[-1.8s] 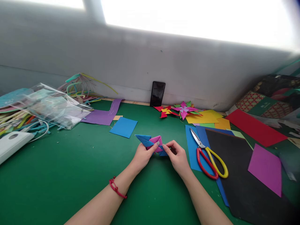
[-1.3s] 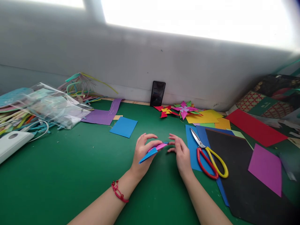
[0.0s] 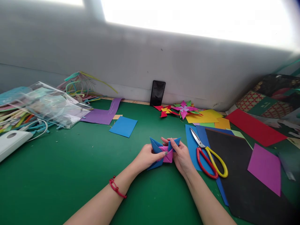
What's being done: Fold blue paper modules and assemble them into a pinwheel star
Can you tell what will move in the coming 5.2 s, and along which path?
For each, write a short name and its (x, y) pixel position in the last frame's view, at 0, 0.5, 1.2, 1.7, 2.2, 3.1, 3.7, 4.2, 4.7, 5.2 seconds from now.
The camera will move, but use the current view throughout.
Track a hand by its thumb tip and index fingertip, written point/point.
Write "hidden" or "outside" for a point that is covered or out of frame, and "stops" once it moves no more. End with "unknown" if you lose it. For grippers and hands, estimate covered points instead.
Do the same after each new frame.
blue and pink origami pinwheel star: (165, 153) (164, 154) (160, 145) (175, 150) (169, 151) (161, 153) (163, 156) (159, 160) (163, 165) (162, 168)
left hand: (166, 152)/(166, 154) (164, 152)/(163, 155) (161, 144)/(161, 144) (147, 135)/(164, 142) (164, 147)/(166, 144) (157, 141)/(156, 144) (159, 143)/(159, 149) (154, 136)/(161, 139) (157, 139)/(164, 141) (154, 137)/(161, 143)
right hand: (171, 140)/(169, 140) (170, 140)/(166, 142) (176, 138)/(166, 136) (180, 136)/(172, 138) (175, 138)/(168, 141) (167, 145)/(165, 148) (165, 145)/(165, 151) (161, 149)/(162, 155) (161, 148)/(161, 157) (161, 149)/(160, 157)

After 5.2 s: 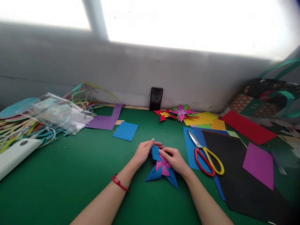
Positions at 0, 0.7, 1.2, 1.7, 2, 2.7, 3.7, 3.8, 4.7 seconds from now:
blue and pink origami pinwheel star: (163, 166) (163, 165) (164, 148) (165, 145) (155, 132) (153, 128) stops
small blue paper square: (126, 131) (126, 131) (126, 131) (126, 131) (126, 131) (131, 130) (133, 122) (135, 120) (136, 120)
left hand: (155, 139)/(162, 145) (156, 139)/(164, 143) (156, 139)/(160, 140) (158, 144)/(157, 136) (152, 139)/(153, 135) (139, 139)/(136, 129) (136, 136)/(138, 126) stops
right hand: (161, 150)/(161, 158) (162, 151)/(161, 157) (169, 142)/(165, 142) (170, 142)/(170, 136) (177, 138)/(178, 133) (165, 146)/(161, 138) (161, 116)/(164, 112) (160, 109)/(163, 108) (153, 108)/(159, 109)

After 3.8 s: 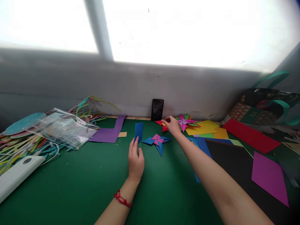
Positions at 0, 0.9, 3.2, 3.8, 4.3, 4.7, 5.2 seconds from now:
small blue paper square: (139, 133) (140, 132) (140, 133) (173, 152) (167, 160) (167, 155) (168, 153)
left hand: (140, 147)/(139, 137) (141, 147)/(139, 137) (140, 148)/(140, 138) (163, 171)/(174, 171) (151, 154)/(151, 149) (154, 157)/(159, 151) (154, 161)/(160, 155)
right hand: (163, 120)/(165, 119) (155, 118)/(161, 119) (213, 187)/(183, 184) (172, 156)/(167, 157) (170, 159)/(166, 158) (175, 152)/(172, 152) (176, 151)/(174, 152)

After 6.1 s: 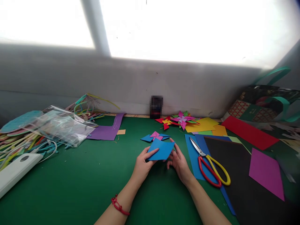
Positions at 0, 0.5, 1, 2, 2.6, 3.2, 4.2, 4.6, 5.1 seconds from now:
small blue paper square: (160, 150) (164, 152) (165, 154) (164, 157) (163, 159) stops
left hand: (156, 158)/(159, 149) (163, 164)/(163, 152) (163, 161)/(158, 151) (161, 159)/(161, 167) (161, 158)/(158, 167) (160, 159)/(158, 168) (158, 157)/(158, 165) stops
right hand: (173, 151)/(172, 138) (168, 157)/(170, 139) (167, 153)/(167, 147) (163, 157)/(164, 151) (167, 152)/(166, 148) (167, 153)/(167, 150) stops

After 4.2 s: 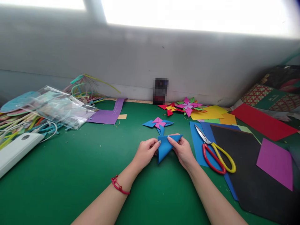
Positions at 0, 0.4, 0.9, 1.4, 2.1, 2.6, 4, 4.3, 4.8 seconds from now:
right hand: (170, 139)/(170, 137) (170, 139)/(170, 137) (170, 139)/(170, 137) (170, 139)/(170, 137) (171, 137)/(171, 137) (174, 136)/(171, 135) (175, 135)/(171, 133) (175, 135)/(171, 134) (177, 134)/(169, 131)

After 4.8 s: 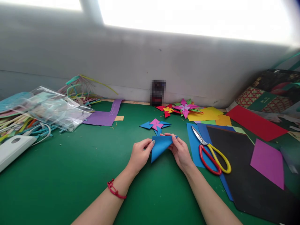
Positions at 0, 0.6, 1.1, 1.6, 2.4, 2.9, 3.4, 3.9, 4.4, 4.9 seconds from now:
right hand: (174, 135)/(166, 132) (175, 134)/(166, 132) (176, 134)/(167, 133) (177, 134)/(168, 133) (178, 134)/(168, 130) (164, 143)/(166, 151) stops

